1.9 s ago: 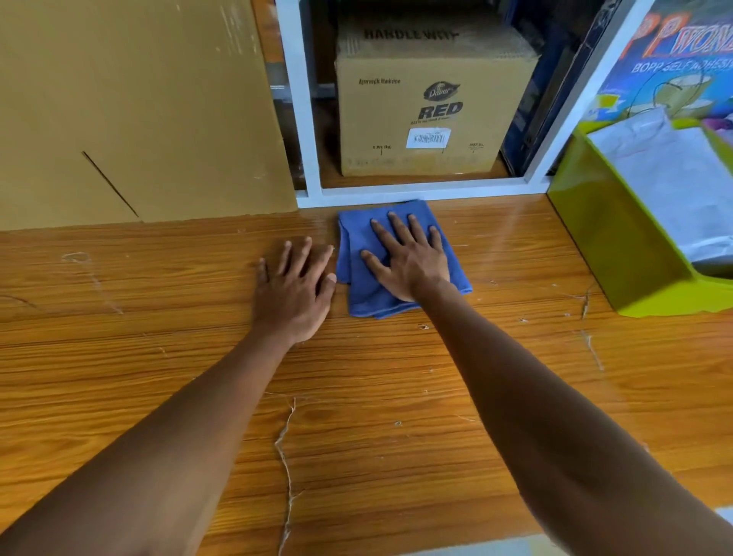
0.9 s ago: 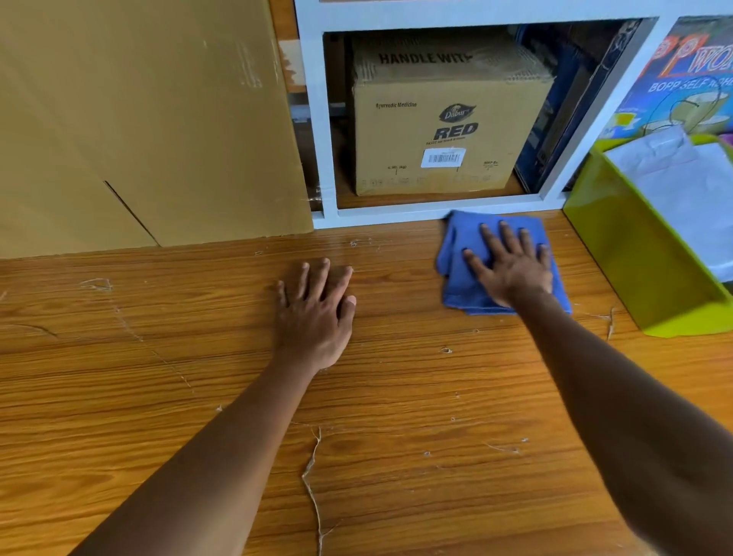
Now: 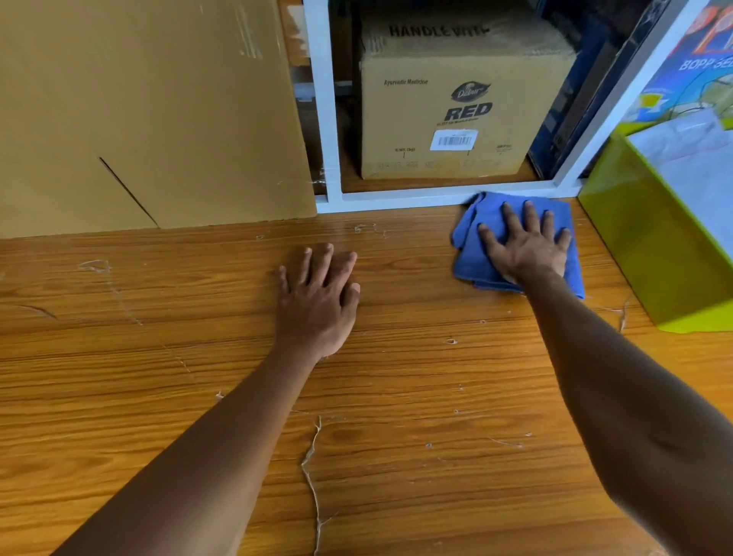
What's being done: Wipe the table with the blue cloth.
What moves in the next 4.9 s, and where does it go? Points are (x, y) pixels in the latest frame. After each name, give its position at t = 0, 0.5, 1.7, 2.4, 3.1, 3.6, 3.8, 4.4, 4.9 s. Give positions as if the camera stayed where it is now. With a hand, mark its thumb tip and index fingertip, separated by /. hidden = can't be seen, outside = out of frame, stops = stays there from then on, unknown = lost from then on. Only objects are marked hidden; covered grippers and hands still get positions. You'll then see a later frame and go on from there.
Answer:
folded blue cloth: (519, 244) (469, 304) (433, 257) (364, 278) (350, 254) (358, 393) (364, 349) (372, 388) (369, 403)
left hand: (352, 280)/(348, 249) (354, 283)/(349, 250) (354, 282)/(350, 251) (292, 286)/(290, 257) (291, 288)/(286, 260) (290, 335)/(290, 294) (287, 349)/(285, 308) (291, 345)/(289, 306) (289, 352)/(291, 311)
right hand: (484, 228)/(511, 207) (433, 301)/(444, 257) (395, 248)/(419, 217) (325, 272)/(347, 234) (309, 242)/(334, 214) (315, 385)/(339, 333) (316, 339)/(345, 295) (326, 379)/(352, 327) (319, 395)/(344, 341)

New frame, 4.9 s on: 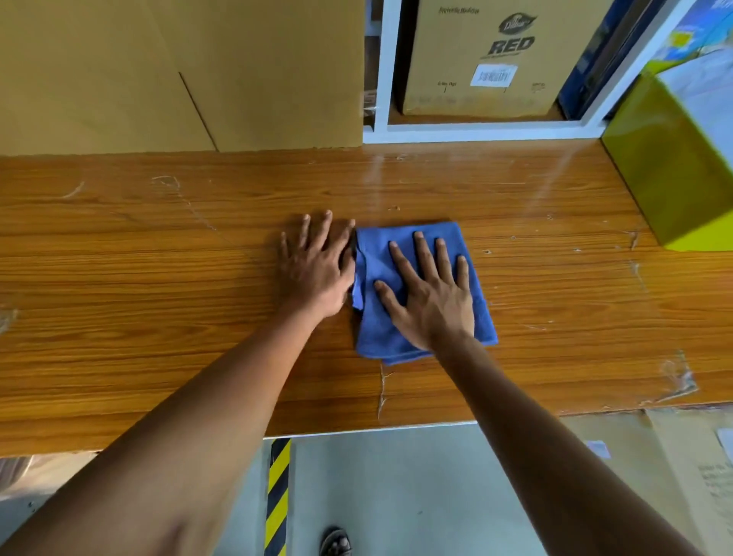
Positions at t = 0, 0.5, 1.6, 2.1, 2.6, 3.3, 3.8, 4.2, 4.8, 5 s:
folded blue cloth: (421, 291) (418, 263) (473, 281) (518, 303) (547, 315) (521, 243) (427, 308) (411, 312) (372, 314) (372, 314)
left hand: (350, 252)/(348, 222) (347, 249)/(345, 222) (361, 306)/(349, 269) (411, 295)/(398, 260) (424, 275)/(407, 241) (424, 273)/(408, 237) (394, 261)/(372, 236) (450, 305)/(428, 263) (413, 297)/(389, 258) (426, 296)/(398, 256)
right hand: (382, 282)/(399, 243) (378, 258)/(398, 222) (434, 273)/(456, 236) (482, 292)/(503, 254) (509, 301)/(533, 264) (486, 231)/(509, 203) (391, 311)/(407, 259) (462, 290)/(469, 249) (445, 268)/(449, 235) (445, 261)/(447, 227)

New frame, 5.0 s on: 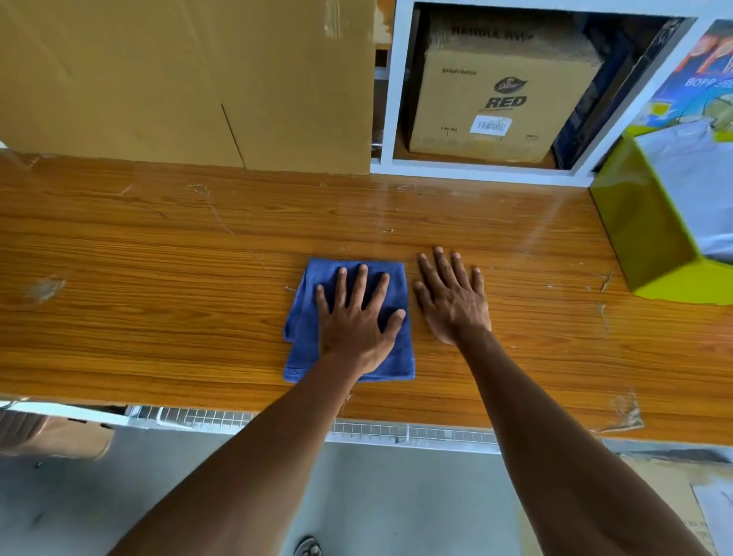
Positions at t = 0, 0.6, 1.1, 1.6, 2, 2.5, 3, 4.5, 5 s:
folded blue cloth: (352, 320) (356, 306) (352, 257) (351, 248) (356, 246) (359, 240) (359, 256) (334, 297) (319, 302)
left hand: (399, 309)/(381, 272) (398, 291)/(381, 258) (389, 240)/(371, 213) (389, 230)/(369, 206) (392, 233)/(376, 207) (397, 228)/(378, 203) (397, 242)/(377, 217) (377, 282)/(356, 254) (363, 283)/(340, 256)
right hand: (421, 282)/(428, 252) (426, 253)/(424, 226) (419, 230)/(416, 203) (416, 222)/(413, 196) (415, 220)/(411, 194) (414, 219)/(410, 194) (414, 219)/(410, 193) (415, 259)/(413, 227) (414, 261)/(415, 230)

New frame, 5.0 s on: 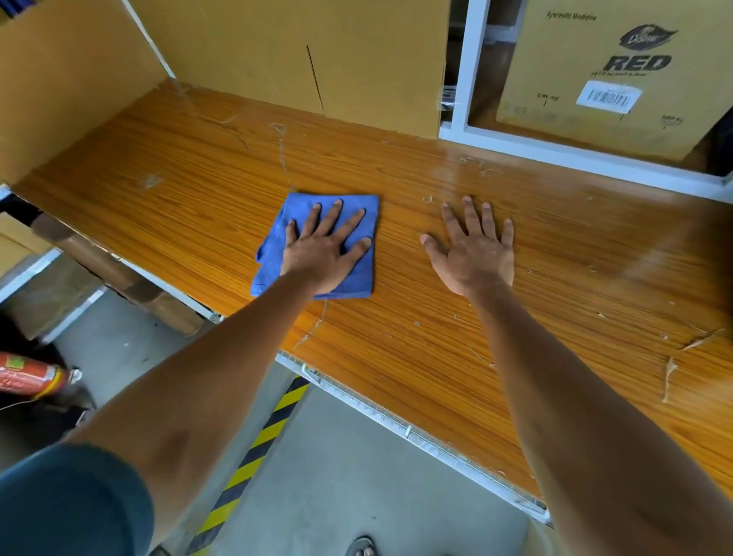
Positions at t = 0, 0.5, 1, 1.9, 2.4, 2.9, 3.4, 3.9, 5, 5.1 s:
folded blue cloth: (320, 245) (268, 241) (284, 223) (352, 166) (366, 158) (362, 159) (360, 163) (343, 155) (283, 165) (285, 172)
left hand: (366, 240)/(358, 208) (313, 231)/(301, 204) (328, 219)/(321, 192) (391, 160)/(387, 138) (403, 153)/(405, 132) (399, 155)/(400, 135) (400, 165)/(402, 140) (378, 156)/(378, 134) (321, 151)/(306, 135) (323, 161)/(310, 144)
right hand: (428, 233)/(450, 203) (403, 246)/(431, 212) (387, 214)/(424, 190) (402, 183)/(427, 160) (412, 171)/(430, 150) (416, 169)/(431, 147) (412, 168)/(431, 147) (412, 170)/(430, 147) (385, 187)/(412, 164) (380, 193)/(406, 169)

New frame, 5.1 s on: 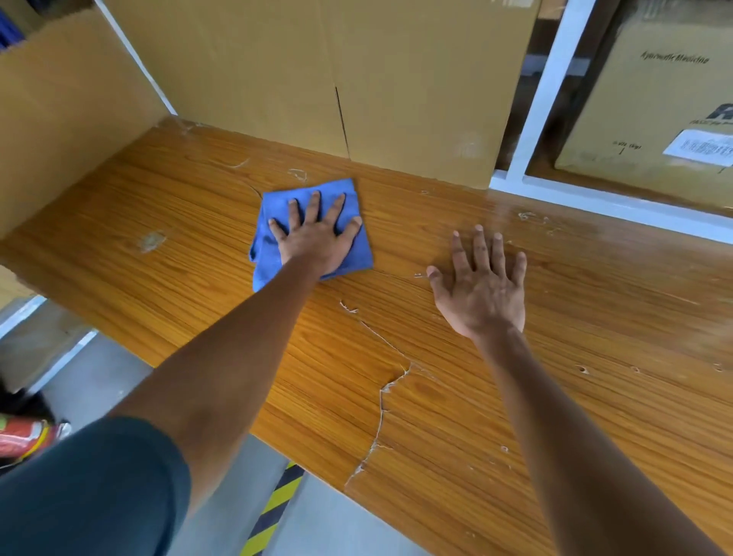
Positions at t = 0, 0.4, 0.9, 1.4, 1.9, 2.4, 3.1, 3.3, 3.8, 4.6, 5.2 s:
folded blue cloth: (312, 233) (317, 247) (298, 304) (254, 328) (275, 337) (224, 329) (213, 292) (225, 258) (214, 256) (179, 300) (182, 306)
left hand: (359, 220)/(339, 198) (368, 239)/(353, 209) (351, 309)/(346, 265) (307, 340)/(310, 292) (327, 361)/(332, 310) (274, 350)/(281, 301) (259, 300)/(263, 257) (269, 265)/(273, 230) (254, 267)/(263, 230) (218, 316)/(233, 275) (225, 320)/(234, 278)
right hand: (435, 265)/(461, 232) (419, 279)/(447, 243) (400, 298)/(431, 263) (364, 316)/(407, 278) (364, 319)/(399, 281) (344, 329)/(386, 290) (296, 302)/(344, 269) (292, 287)/(337, 256) (286, 267)/(328, 239) stops

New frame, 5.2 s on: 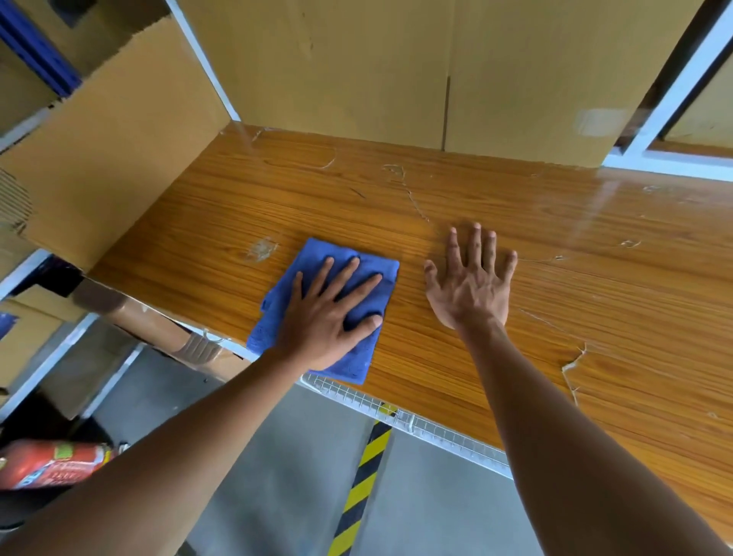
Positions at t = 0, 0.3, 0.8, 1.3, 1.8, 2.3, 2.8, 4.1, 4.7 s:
folded blue cloth: (328, 310) (338, 253) (367, 212) (378, 187) (382, 188) (378, 191) (371, 199) (326, 229) (323, 226)
left hand: (374, 319)/(371, 277) (386, 260)/(379, 224) (416, 215)/(407, 186) (424, 185)/(415, 161) (426, 188)/(421, 164) (420, 190)/(418, 165) (410, 200)/(412, 176) (259, 188)/(274, 172) (257, 188)/(269, 167)
right hand: (433, 260)/(460, 228) (431, 260)/(459, 228) (425, 240)/(451, 212) (432, 234)/(452, 206) (433, 231)/(452, 204) (432, 229)/(452, 201) (432, 230)/(451, 203) (304, 208)/(333, 190) (298, 206)/(330, 190)

